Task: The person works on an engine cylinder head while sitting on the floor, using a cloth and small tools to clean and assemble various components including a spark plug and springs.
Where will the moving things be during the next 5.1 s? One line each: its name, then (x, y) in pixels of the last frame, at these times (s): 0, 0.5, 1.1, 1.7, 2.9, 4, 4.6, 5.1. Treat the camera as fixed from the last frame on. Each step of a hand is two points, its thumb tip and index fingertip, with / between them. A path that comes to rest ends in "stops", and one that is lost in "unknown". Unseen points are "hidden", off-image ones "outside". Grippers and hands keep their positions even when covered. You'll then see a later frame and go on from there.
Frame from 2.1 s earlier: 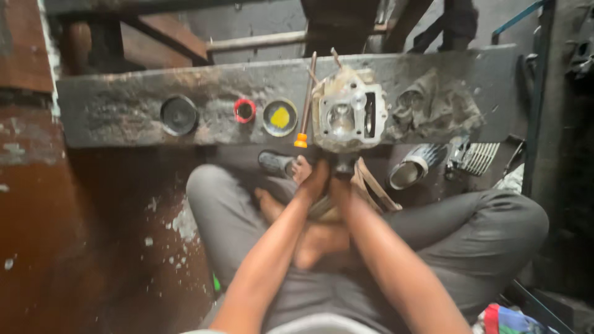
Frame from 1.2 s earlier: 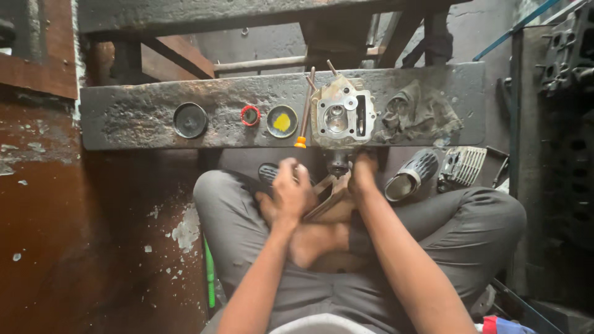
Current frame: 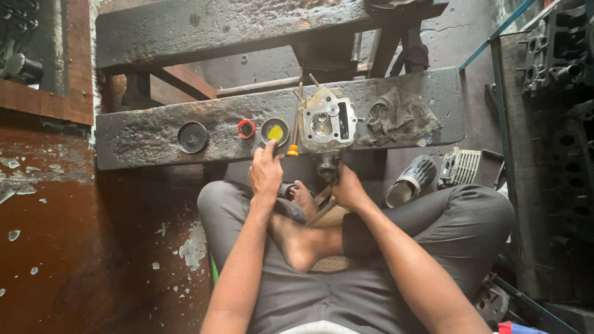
steel engine valve: (320, 127) (322, 129) (320, 130) (320, 131) hidden (326, 127) (333, 130) (332, 130)
left hand: (281, 154)/(275, 140) (303, 167)/(293, 140) (333, 165)/(319, 138) (336, 168)/(314, 132) (364, 161)/(336, 131) (310, 170)/(304, 169) (335, 172)/(328, 165) (339, 174)/(333, 167)
right hand: (333, 176)/(332, 167) (335, 179)/(331, 164) (336, 176)/(335, 172) (334, 178)/(333, 172) (334, 172)/(328, 168) (340, 180)/(344, 160) (342, 193)/(336, 179) (342, 190)/(336, 176)

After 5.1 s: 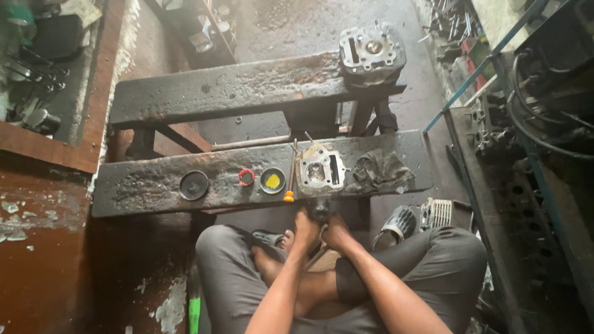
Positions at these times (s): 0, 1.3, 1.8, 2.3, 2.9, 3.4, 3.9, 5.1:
left hand: (323, 215)/(317, 208) (322, 233)/(315, 226) (303, 216)/(296, 223) (306, 221)/(295, 228) (304, 228)/(293, 229) (305, 231)/(296, 229) (304, 233)/(294, 229) (306, 225)/(297, 226)
right hand: (326, 229)/(320, 216) (324, 197)/(334, 196) (319, 206)/(328, 205) (311, 214)/(320, 210) (308, 219)/(316, 214) (319, 208)/(327, 206) (329, 204)/(336, 205) (300, 230)/(305, 224)

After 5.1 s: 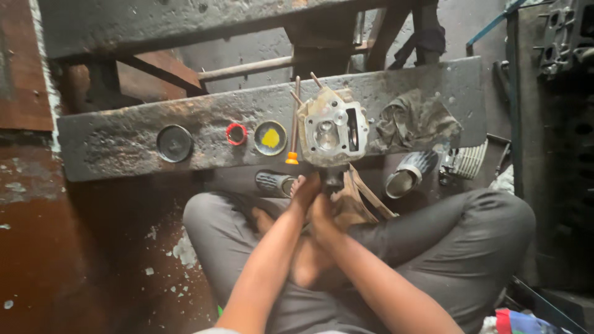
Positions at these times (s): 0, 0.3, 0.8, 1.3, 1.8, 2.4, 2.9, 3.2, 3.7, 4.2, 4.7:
thin grey rubber hose: hidden hidden hidden hidden hidden hidden hidden hidden hidden (379, 203) (387, 139)
steel engine valve: (327, 139) (329, 139) (329, 143) (325, 138) (322, 135) (323, 129) (324, 131) (317, 128) (337, 152) stops
left hand: (316, 175)/(306, 176) (322, 180)/(310, 178) (324, 182)/(309, 178) (311, 173)/(302, 177) (312, 175)/(300, 177) (311, 173)/(301, 173) (315, 177)/(302, 178) (319, 189)/(318, 185) (332, 184)/(285, 137) (347, 174)/(303, 126) (352, 174)/(310, 126)
right hand: (311, 187)/(316, 177) (341, 161)/(346, 159) (334, 174)/(338, 170) (318, 181)/(322, 176) (310, 190)/(313, 184) (325, 163)/(327, 160) (329, 163)/(329, 161) (338, 153)/(331, 153) (345, 187)/(352, 182) (402, 214)/(407, 206) (384, 163)/(391, 154)

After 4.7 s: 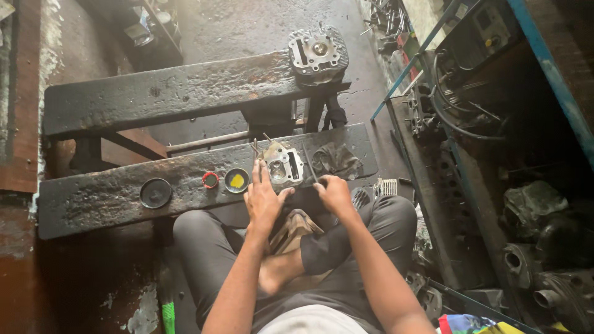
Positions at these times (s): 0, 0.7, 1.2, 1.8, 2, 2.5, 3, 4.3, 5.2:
dark purple cloth: (336, 115) (341, 120) (347, 107) (343, 226) (329, 236) (305, 209) (305, 216) (299, 231) (300, 182)
left hand: (292, 191)/(260, 161) (299, 192)/(267, 164) (301, 192)/(270, 164) (332, 221)/(333, 199) (316, 231)/(315, 210) (261, 195)/(263, 190) (291, 208)/(293, 203) (274, 192)/(274, 184) (272, 189)/(282, 183)
right hand: (315, 186)/(319, 181) (348, 117)/(350, 110) (362, 91)/(361, 94) (362, 180)/(365, 166) (356, 182)/(355, 171) (325, 207)/(317, 193) (317, 189)/(319, 186) (293, 231)/(284, 227) (301, 174)/(290, 167)

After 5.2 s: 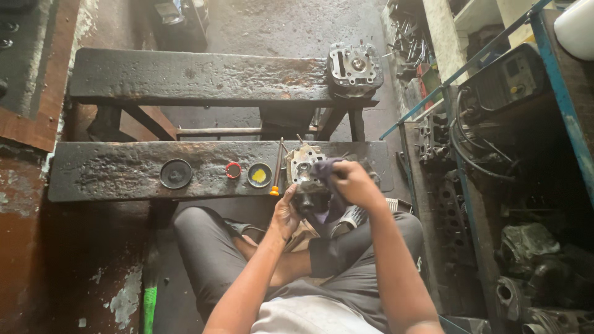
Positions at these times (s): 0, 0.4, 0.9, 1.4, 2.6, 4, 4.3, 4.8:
dark purple cloth: (327, 186) (310, 178) (306, 179) (308, 173) (321, 216) (311, 250) (320, 244) (329, 230)
left hand: (294, 187)/(302, 184) (293, 188)/(302, 183) (296, 189)/(304, 184) (295, 189)/(302, 186) (312, 209)/(318, 206) (312, 209)/(327, 210) (321, 218)/(311, 214) (312, 200)/(323, 199)
right hand: (331, 178)/(320, 170) (311, 175)/(308, 173) (301, 176)/(303, 170) (299, 163)/(304, 157) (324, 216)/(322, 218) (324, 236)/(307, 217) (324, 235)/(315, 221) (341, 225)/(329, 207)

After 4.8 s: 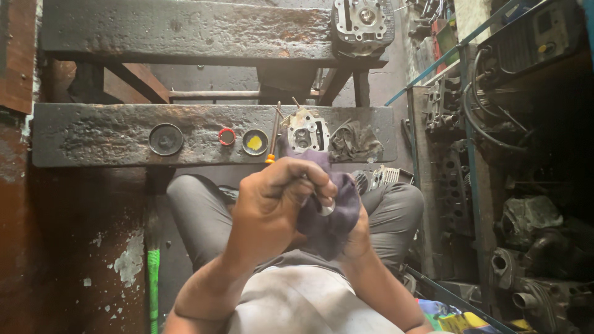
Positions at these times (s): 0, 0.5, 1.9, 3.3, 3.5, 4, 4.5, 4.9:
dark purple cloth: (329, 210) (323, 236) (386, 203) (317, 182) (310, 194) (308, 211) (304, 221) (307, 219)
steel engine valve: (325, 206) (326, 207) (259, 116) (264, 124) stops
steel engine valve: hidden hidden hidden hidden (284, 181) (296, 190) (310, 201) (310, 206)
left hand: (312, 179)/(323, 178) (328, 196)/(320, 184) (259, 117)/(259, 106) (297, 185)/(270, 154) (288, 187)/(279, 167) (289, 199)/(291, 192) (285, 185)/(297, 183) (305, 194)/(294, 188)
right hand: (343, 204)/(330, 185) (334, 215)/(311, 182) (381, 199)/(388, 184) (309, 203)/(308, 186) (304, 204)/(299, 197) (316, 203)/(301, 197) (314, 211)/(306, 189) (314, 209)/(308, 185)

